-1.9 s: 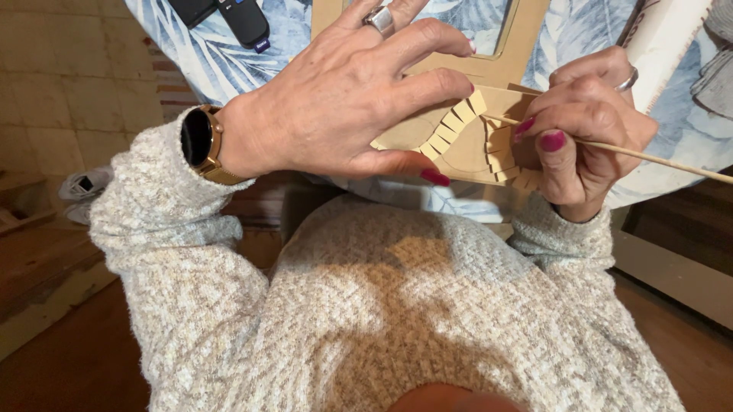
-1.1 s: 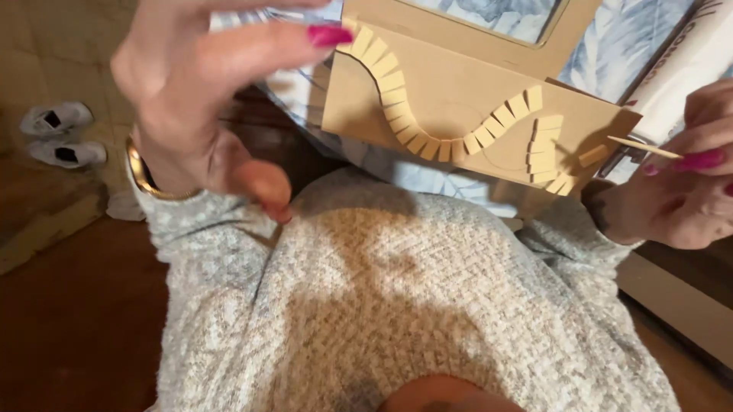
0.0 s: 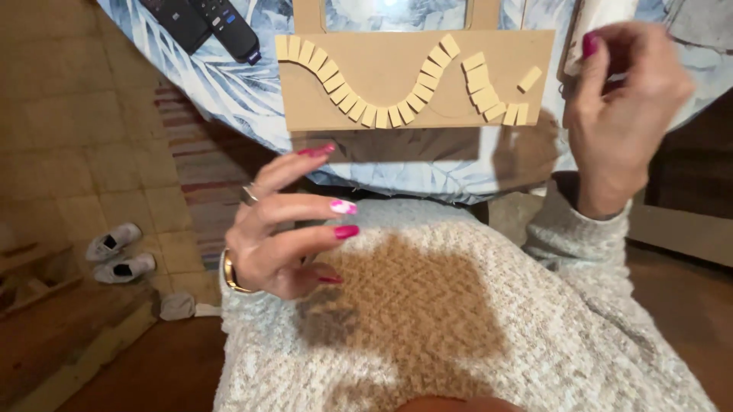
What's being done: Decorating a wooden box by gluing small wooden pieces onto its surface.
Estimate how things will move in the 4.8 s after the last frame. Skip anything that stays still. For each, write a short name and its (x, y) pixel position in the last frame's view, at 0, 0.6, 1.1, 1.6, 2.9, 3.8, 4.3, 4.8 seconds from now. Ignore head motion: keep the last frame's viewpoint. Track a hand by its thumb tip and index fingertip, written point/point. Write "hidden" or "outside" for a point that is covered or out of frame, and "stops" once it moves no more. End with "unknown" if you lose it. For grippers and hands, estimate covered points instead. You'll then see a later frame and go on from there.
white glue bottle with brown nozzle: (605, 14) (605, 14) (605, 14) (605, 14) (660, 5) (628, 45) (622, 49) outside
small rectangular wooden tile: hidden hidden hidden hidden (409, 95) (415, 106) (414, 106) (431, 152)
left hand: (346, 286)/(344, 227) (410, 299)/(419, 256) (415, 226)/(429, 197) (407, 180)/(427, 169) (402, 110)/(391, 88) (387, 118)/(393, 100) (381, 119)/(393, 103) (417, 161)/(418, 149)
right hand: (595, 49)/(588, 44) (515, 68)/(555, 58) (495, 75)/(519, 57) (436, 188)/(432, 174) (699, 23)/outside (614, 93)/(670, 2) (605, 108)/(679, 11) outside

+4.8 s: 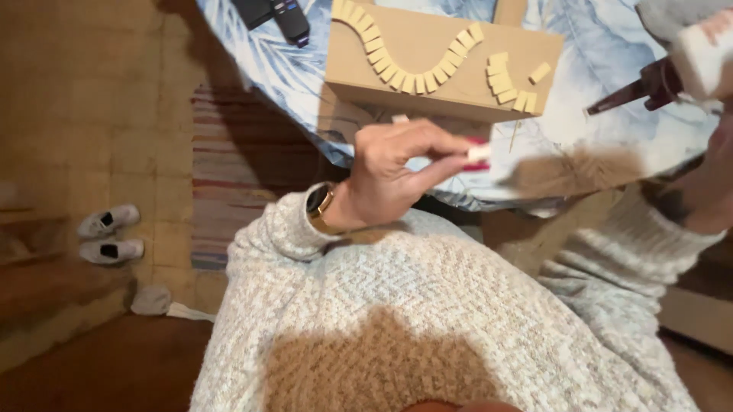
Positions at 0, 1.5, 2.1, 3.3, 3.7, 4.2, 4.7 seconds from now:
white glue bottle with brown nozzle: (704, 59) (627, 69) stops
small rectangular wooden tile: (479, 153) (550, 176) (574, 98) (515, 91) (519, 100) (486, 110) (486, 110)
left hand: (464, 159)/(467, 149) (518, 197)/(541, 195) (500, 222)/(530, 221) (234, 203)/(282, 214) (242, 197)/(283, 211) (226, 197)/(272, 203) (417, 126)/(420, 78)
right hand: (702, 42)/(723, 16) (534, 194)/(556, 171) (565, 127)/(573, 99) (514, 138)/(512, 104) (517, 142)/(516, 110) (582, 144)/(587, 137) (580, 146)/(587, 145)

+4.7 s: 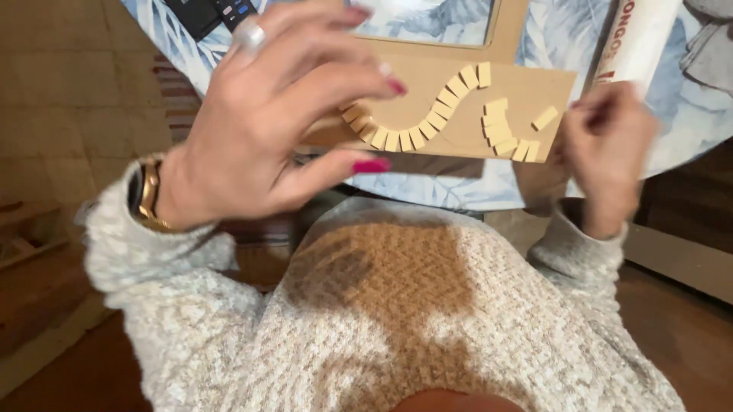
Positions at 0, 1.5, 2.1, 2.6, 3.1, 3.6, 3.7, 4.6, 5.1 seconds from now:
thin wooden skewer: hidden (587, 125) (588, 125) (589, 132) (587, 139) (581, 141) (580, 141) (589, 138) (586, 144)
left hand: (373, 158)/(372, 94) (429, 129)/(438, 98) (428, 135)/(439, 100) (425, 134)/(448, 92) (425, 137)/(434, 99) (423, 136)/(433, 101) (424, 136)/(434, 101) (429, 144)/(456, 97) (431, 143)/(457, 102)
right hand: (582, 106)/(590, 105) (544, 118)/(537, 120) (558, 124)/(546, 117) (553, 123)/(543, 118) (547, 132)/(540, 122) (534, 142)/(529, 123) (533, 143)/(527, 123) (551, 136)/(542, 124) (544, 142)/(537, 124)

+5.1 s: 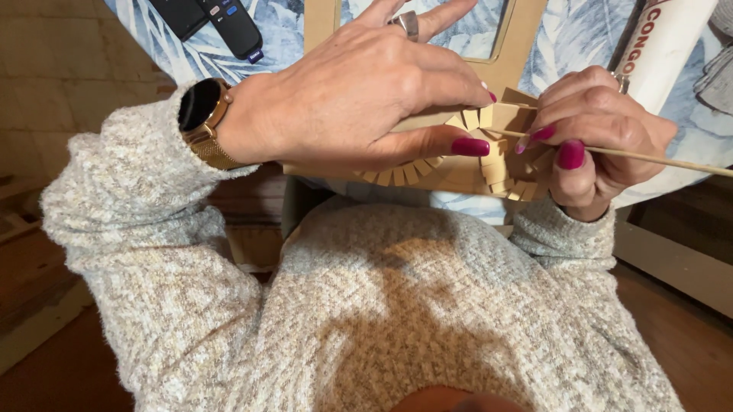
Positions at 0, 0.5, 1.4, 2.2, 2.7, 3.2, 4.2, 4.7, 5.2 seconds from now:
thin wooden skewer: (619, 153) (619, 157) (618, 159) (622, 159) (618, 164) (617, 166) (612, 168) (610, 166) (633, 154)
left hand: (451, 143)/(478, 101) (460, 136)/(480, 95) (462, 135)/(482, 97) (468, 138)/(479, 104) (469, 136)/(486, 100) (471, 142)/(490, 103) (442, 135)/(460, 95) (451, 139)/(460, 96) (430, 140)/(464, 86)
right hand: (570, 148)/(559, 129) (569, 147)/(556, 134) (565, 150)/(552, 130) (571, 151)/(560, 137) (561, 157)/(550, 136) (557, 162)/(544, 137) (560, 171)/(548, 143) (564, 173)/(549, 140) (598, 145)/(582, 130)

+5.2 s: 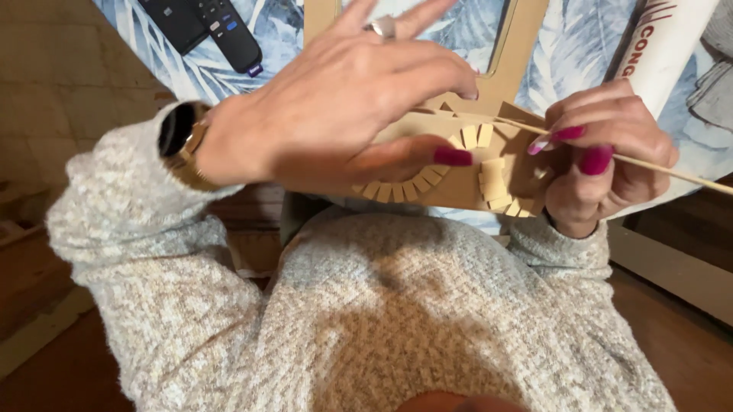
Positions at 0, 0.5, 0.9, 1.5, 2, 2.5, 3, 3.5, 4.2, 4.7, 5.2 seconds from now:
thin wooden skewer: (630, 161) (655, 112) (632, 184) (622, 184) (640, 178) (607, 177) (600, 175) (601, 179) (672, 188) (681, 160) (692, 128)
left hand: (428, 148)/(462, 95) (366, 156)/(396, 71) (279, 150)/(302, 100) (255, 152)/(276, 102) (258, 156)/(283, 104) (256, 135)/(279, 101) (247, 143)/(275, 106) (258, 132)/(283, 100) (288, 216)/(310, 155) (327, 233)/(287, 203) (450, 260)/(458, 228)
right hand: (595, 153)/(580, 137) (628, 128)/(615, 116) (561, 120)/(598, 118) (548, 116)/(580, 114) (576, 114)/(606, 110) (535, 121)/(539, 109) (530, 119)/(528, 116) (529, 122)/(528, 116) (613, 130)/(623, 105) (709, 112)/(665, 109) (658, 126)/(620, 101)

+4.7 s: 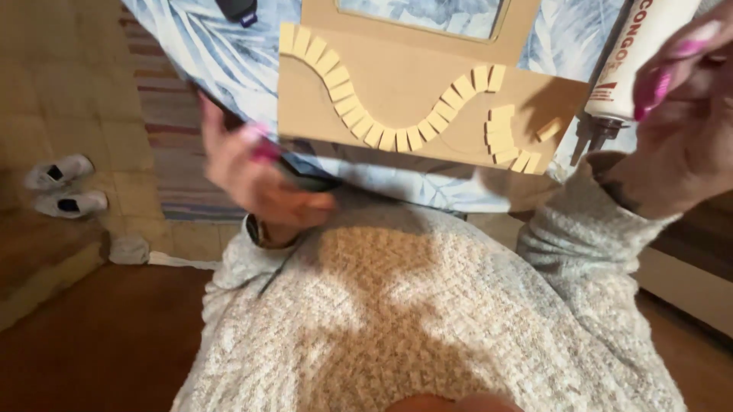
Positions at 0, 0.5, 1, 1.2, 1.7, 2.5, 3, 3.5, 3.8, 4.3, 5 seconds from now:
thin wooden skewer: (701, 117) (717, 78) (631, 86) (628, 86) (628, 88) (626, 87) (627, 104) (587, 117) (583, 121) (593, 92) (585, 79)
left hand: (310, 192)/(266, 153) (443, 231)/(452, 194) (436, 212)/(440, 178) (429, 204)/(439, 178) (429, 195)/(440, 180) (426, 190)/(438, 178) (420, 187)/(439, 177) (415, 189)/(432, 180) (418, 190)/(431, 177) (410, 190)/(425, 178) (415, 190)/(403, 92)
right hand: (732, 71)/(683, 70) (678, 77)/(637, 50) (587, 86)/(550, 77) (580, 82)/(547, 77) (572, 81)/(541, 84) (570, 85)/(542, 78) (580, 93)/(548, 94) (531, 116)/(512, 106) (535, 116)/(511, 107) (555, 100)/(527, 93) (530, 83)/(511, 83)

